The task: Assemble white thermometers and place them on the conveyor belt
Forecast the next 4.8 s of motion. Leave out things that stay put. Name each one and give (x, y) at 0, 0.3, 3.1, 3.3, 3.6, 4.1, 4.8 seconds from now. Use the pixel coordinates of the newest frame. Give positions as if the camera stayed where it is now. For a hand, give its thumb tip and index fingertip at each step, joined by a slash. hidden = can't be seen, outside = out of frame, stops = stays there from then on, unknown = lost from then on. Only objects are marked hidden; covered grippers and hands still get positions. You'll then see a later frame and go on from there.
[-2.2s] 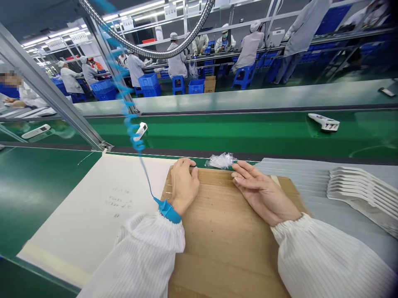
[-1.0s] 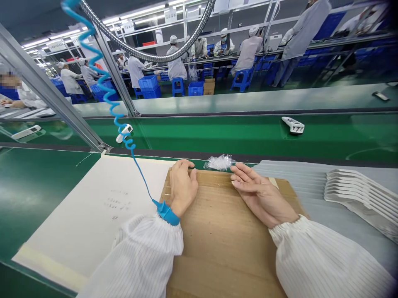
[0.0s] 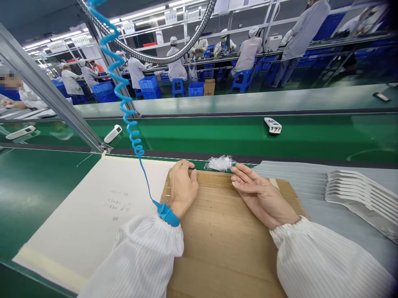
white thermometer body: (273, 126) (273, 126) (219, 166) (218, 170) (207, 168) (185, 160) (204, 160)
left hand: (192, 172)/(195, 168) (192, 172)/(195, 168) (225, 177)/(223, 166) (217, 180)/(222, 176) (207, 172)/(210, 170) (189, 163)/(193, 166) (216, 172)/(209, 165)

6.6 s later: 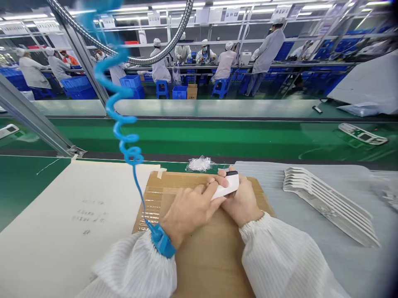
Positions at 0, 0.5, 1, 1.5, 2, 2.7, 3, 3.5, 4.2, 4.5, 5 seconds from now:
white thermometer body: (225, 185) (190, 183) (205, 177) (163, 156) (151, 136) (72, 133) stops
white thermometer front cover: (225, 190) (190, 185) (205, 177) hidden hidden hidden hidden hidden hidden hidden hidden
left hand: (220, 197)/(215, 181) (213, 183)/(210, 171) (194, 172)/(196, 184) (165, 160)/(161, 157) (151, 140)/(148, 135) (180, 168)/(184, 163) (172, 172)/(175, 168) stops
right hand: (229, 162)/(225, 172) (204, 171)/(201, 174) (222, 158)/(213, 163) (210, 166)/(207, 166) (207, 170)/(209, 165) (207, 175)/(211, 165) (206, 179)/(209, 165) (205, 178)/(211, 167) (205, 176)/(211, 168) (205, 178)/(210, 167) (205, 173)/(209, 168)

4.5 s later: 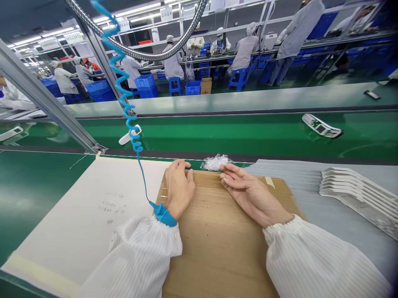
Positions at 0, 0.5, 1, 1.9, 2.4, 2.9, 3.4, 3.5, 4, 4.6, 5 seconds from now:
white thermometer body: (322, 127) (322, 127) (322, 127) (322, 127) (322, 127) (322, 127) (244, 128) (240, 128) (231, 161) (215, 182) (204, 174)
left hand: (188, 171)/(191, 167) (188, 172)/(191, 168) (188, 171)/(191, 168) (187, 171)/(191, 167) (184, 167)/(192, 166) (191, 172)/(195, 171) (190, 172)/(194, 170) (190, 172)/(194, 170) (224, 178)/(215, 157) (220, 180)/(226, 181) (208, 172)/(210, 169)
right hand: (221, 177)/(227, 166) (222, 172)/(226, 167) (221, 175)/(226, 167) (221, 175)/(226, 167) (220, 175)/(224, 167) (224, 173)/(227, 168) (247, 132)/(249, 130) (243, 133)/(245, 131) (251, 150)/(246, 145) (238, 172)/(237, 174) (226, 166)/(226, 169)

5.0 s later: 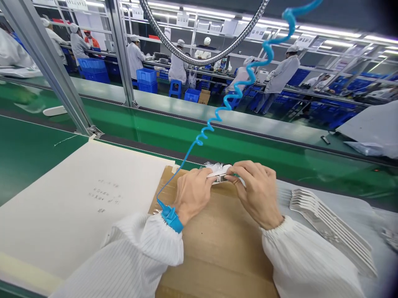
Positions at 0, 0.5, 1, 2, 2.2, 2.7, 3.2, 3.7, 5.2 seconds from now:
white thermometer body: (219, 175) (217, 170) (227, 173) (199, 160) (199, 158) (213, 164) (208, 164) (213, 167) (258, 182)
white thermometer front cover: hidden hidden hidden hidden hidden (312, 215) (299, 202) (226, 177) (216, 184)
left hand: (211, 175)/(212, 173) (211, 170)/(213, 174) (219, 180)/(220, 175) (192, 168)/(192, 164) (192, 166)/(191, 162) (217, 172)/(210, 168) (219, 177)/(213, 170) (218, 175)/(210, 176) (235, 190)/(233, 174)
right hand: (230, 172)/(229, 176) (230, 175)/(231, 180) (233, 175)/(231, 175) (224, 171)/(226, 174) (240, 179)/(240, 181) (318, 222)/(324, 228) (292, 201)/(295, 202) (233, 177)/(229, 167) (236, 173)/(218, 172)

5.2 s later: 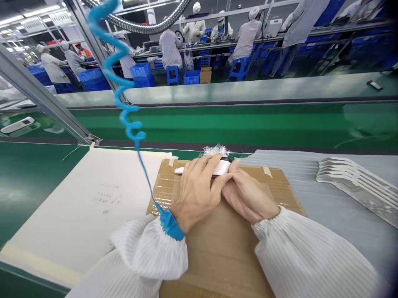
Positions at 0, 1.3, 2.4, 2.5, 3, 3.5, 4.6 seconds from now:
white thermometer body: hidden (154, 119) (129, 120) stops
left hand: (230, 174)/(228, 157) (168, 123)/(164, 120) (189, 164)/(192, 154) stops
right hand: (228, 155)/(210, 158) (237, 151)/(226, 148) (227, 169)/(234, 154) (227, 169)/(234, 154) (227, 169)/(235, 155) (226, 165)/(234, 155) (226, 166)/(234, 156)

